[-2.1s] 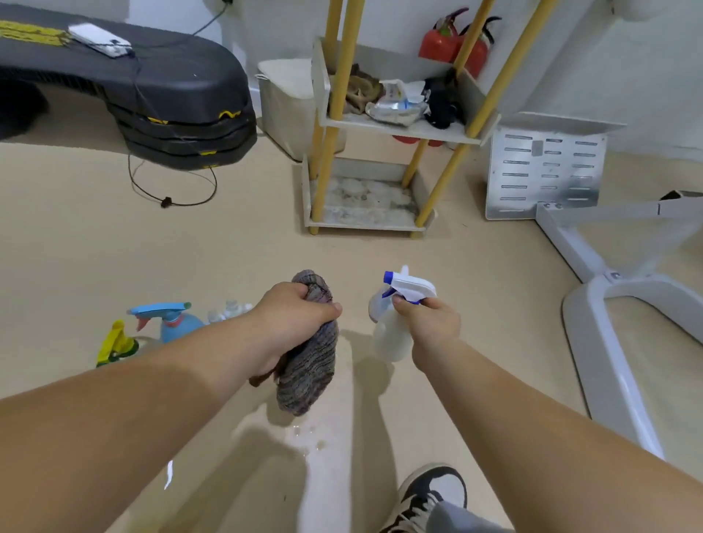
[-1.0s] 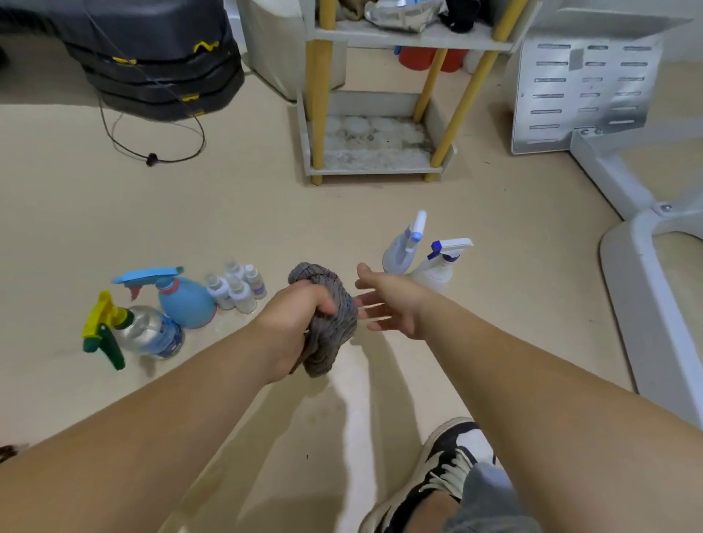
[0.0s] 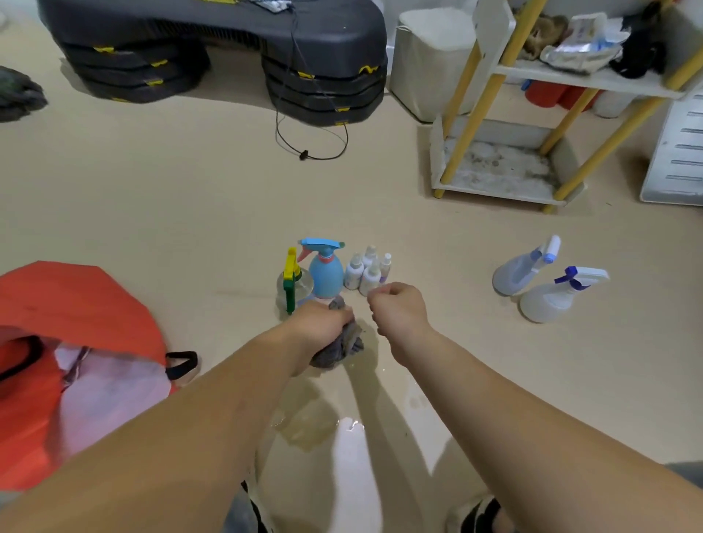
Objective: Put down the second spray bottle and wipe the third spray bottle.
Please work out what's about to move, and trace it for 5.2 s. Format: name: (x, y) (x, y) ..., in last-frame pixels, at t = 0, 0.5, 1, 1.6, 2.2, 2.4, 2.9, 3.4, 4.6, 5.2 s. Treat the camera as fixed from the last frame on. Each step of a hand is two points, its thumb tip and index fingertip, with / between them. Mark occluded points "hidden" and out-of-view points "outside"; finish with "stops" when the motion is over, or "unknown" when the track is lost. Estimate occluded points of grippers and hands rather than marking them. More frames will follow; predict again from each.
grey striped cloth: (338, 343) (281, 356) (307, 344) (398, 195) (523, 136) (533, 117) (565, 122) (451, 202) (504, 129) (423, 229)
blue-labelled spray bottle with yellow-green trigger: (294, 286) (292, 282) (369, 345) (494, 262) (487, 278) (469, 270) (480, 262) (475, 227) (456, 274) (470, 266)
left hand: (351, 308)/(351, 325) (293, 330)/(288, 330) (318, 306)/(311, 310) (402, 114)/(394, 164) (566, 199)/(525, 209) (535, 124)/(516, 161) (559, 141)/(547, 168) (448, 79)/(460, 139) (471, 156)/(534, 115) (465, 163)/(469, 174)
right hand: (376, 302)/(373, 302) (276, 288)/(289, 296) (358, 312)/(362, 316) (522, 193)/(519, 194) (511, 204)/(501, 213) (490, 192)/(509, 212) (502, 201)/(541, 208) (522, 184)/(521, 175) (523, 133)/(499, 176) (506, 145)/(499, 176)

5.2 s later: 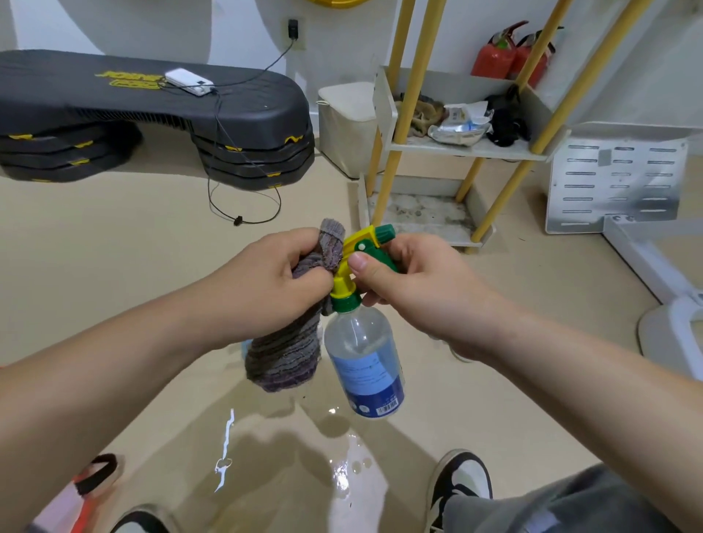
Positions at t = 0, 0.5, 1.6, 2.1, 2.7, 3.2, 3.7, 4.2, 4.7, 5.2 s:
grey striped cloth: (292, 335) (288, 357) (302, 329) (293, 330) (286, 304) (291, 343) (292, 301) (296, 310) (316, 314) (305, 322)
blue-labelled spray bottle with yellow-green trigger: (362, 346) (351, 343) (356, 350) (361, 355) (346, 342) (337, 358) (343, 329) (351, 323) (353, 284) (327, 258)
left hand: (326, 270)/(330, 281) (328, 263)/(323, 272) (322, 269)/(328, 283) (332, 272)/(339, 280) (273, 258)/(294, 262) (332, 254)/(372, 228) (281, 226)/(298, 246) (309, 221)/(310, 241) (319, 239)/(318, 260) (330, 229)/(327, 239)
right hand: (353, 257)/(354, 280) (342, 270)/(343, 285) (358, 253)/(353, 282) (352, 261)/(351, 283) (359, 247)/(356, 269) (339, 273)/(337, 290) (371, 221)/(361, 247) (360, 219)/(359, 249) (376, 254)/(356, 257) (362, 277)/(326, 256)

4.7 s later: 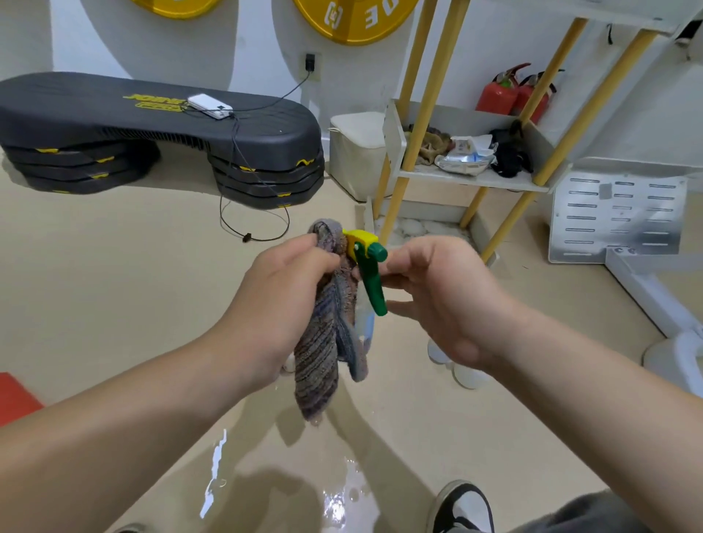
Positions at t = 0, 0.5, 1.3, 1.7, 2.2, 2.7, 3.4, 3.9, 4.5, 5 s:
grey striped cloth: (326, 330) (315, 337) (303, 335) (314, 326) (310, 327) (403, 293) (326, 396) (356, 369) (330, 338) (380, 296)
blue-labelled spray bottle with yellow-green trigger: (362, 302) (339, 276) (376, 336) (376, 327) (386, 336) (391, 353) (379, 326) (404, 290) (369, 328) (364, 349)
left hand: (332, 258)/(330, 278) (343, 249)/(339, 258) (349, 239)/(361, 255) (349, 230)/(354, 257) (309, 226)/(325, 255) (403, 304)/(415, 314) (353, 281)/(379, 334) (347, 318)/(372, 330) (356, 271)/(369, 292) (382, 279)/(374, 297)
right hand: (386, 274)/(366, 277) (372, 297)/(337, 275) (368, 242)/(361, 265) (367, 251)/(364, 264) (391, 229)/(394, 256) (389, 236)/(393, 266) (398, 231)/(394, 249) (430, 205)/(436, 228) (388, 222)/(386, 256) (374, 230)/(372, 262)

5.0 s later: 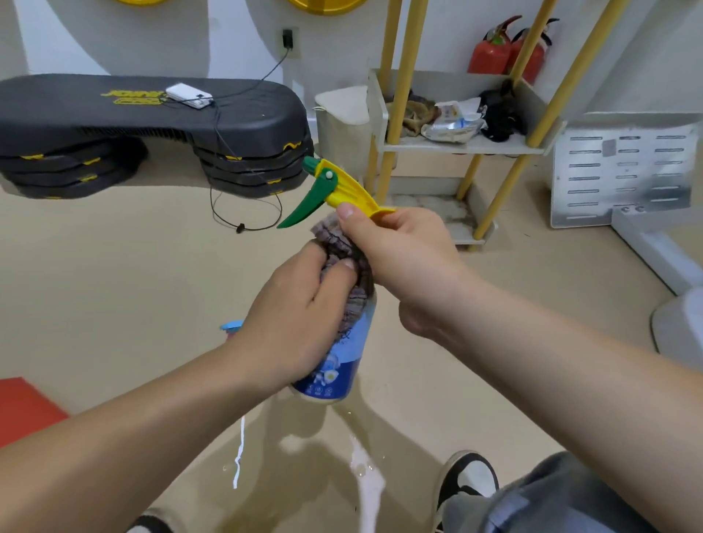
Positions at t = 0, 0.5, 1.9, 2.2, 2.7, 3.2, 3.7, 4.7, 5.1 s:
grey striped cloth: (351, 275) (344, 256) (333, 275) (293, 370) (324, 273) (286, 399) (321, 270) (307, 322) (355, 275)
blue-labelled spray bottle with yellow-green trigger: (343, 330) (346, 328) (355, 347) (338, 316) (361, 278) (338, 349) (308, 352) (344, 306) (373, 223)
left hand: (350, 258)/(347, 277) (340, 256)/(344, 275) (341, 277)/(348, 301) (332, 256)/(350, 300) (336, 267)/(343, 286) (335, 245)/(362, 271) (331, 247)/(347, 266) (282, 233)/(315, 249) (357, 295)/(378, 244)
right hand: (342, 207)/(346, 242) (335, 220)/(333, 245) (331, 228)/(338, 262) (355, 205)/(349, 228) (385, 192)/(380, 219) (329, 238)/(341, 261) (335, 239)/(338, 258) (329, 235)/(335, 232) (347, 212)/(352, 230)

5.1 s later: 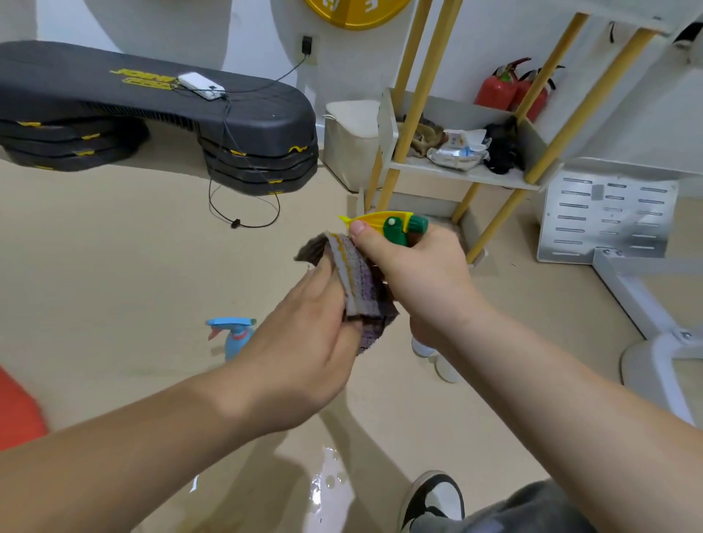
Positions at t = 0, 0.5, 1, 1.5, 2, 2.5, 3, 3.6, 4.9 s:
grey striped cloth: (357, 288) (334, 306) (340, 306) (285, 380) (291, 354) (311, 259) (280, 383) (291, 273) (289, 378)
blue-labelled spray bottle with yellow-green trigger: (379, 240) (339, 312) (351, 306) (338, 288) (341, 277) (354, 274) (325, 294) (339, 297) (332, 287)
left hand: (357, 308)/(382, 261) (338, 272)/(357, 259) (342, 253)/(347, 254) (316, 266)/(329, 319) (298, 285)/(314, 311) (320, 271)/(324, 271) (298, 281)/(319, 317) (299, 269)/(315, 295) (299, 289)/(320, 317)
right hand: (355, 226)/(358, 244) (349, 210)/(350, 228) (373, 211)/(370, 231) (382, 196)/(380, 216) (395, 209)/(388, 217) (399, 216)/(392, 229) (375, 214)/(369, 222) (385, 218)/(377, 227) (392, 210)/(385, 217)

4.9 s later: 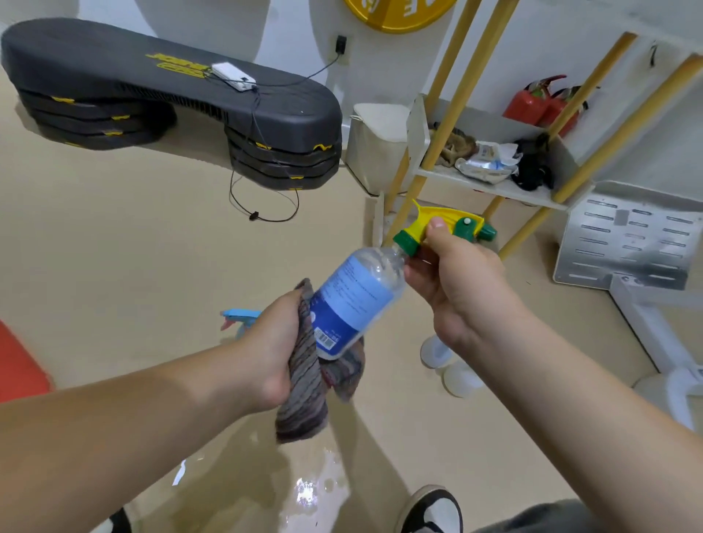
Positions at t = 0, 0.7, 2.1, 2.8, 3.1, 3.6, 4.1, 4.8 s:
grey striped cloth: (306, 379) (372, 378) (338, 348) (355, 358) (343, 353) (335, 404) (340, 398) (389, 430)
blue-labelled spray bottle with yellow-green trigger: (359, 291) (325, 345) (359, 232) (378, 287) (370, 236) (351, 310) (389, 395) (422, 407)
left hand: (324, 289)/(342, 319) (352, 267)/(369, 297) (360, 267)/(352, 252) (343, 247)/(360, 264) (351, 268)/(334, 291) (346, 329)/(355, 362) (347, 317)/(348, 361) (403, 354)/(400, 391)
right hand: (429, 219)/(420, 225) (361, 233)/(353, 253) (337, 223)/(340, 246) (369, 229)/(380, 256) (360, 225)/(372, 257) (386, 202)/(396, 249) (382, 292)/(394, 326) (444, 393)/(437, 383)

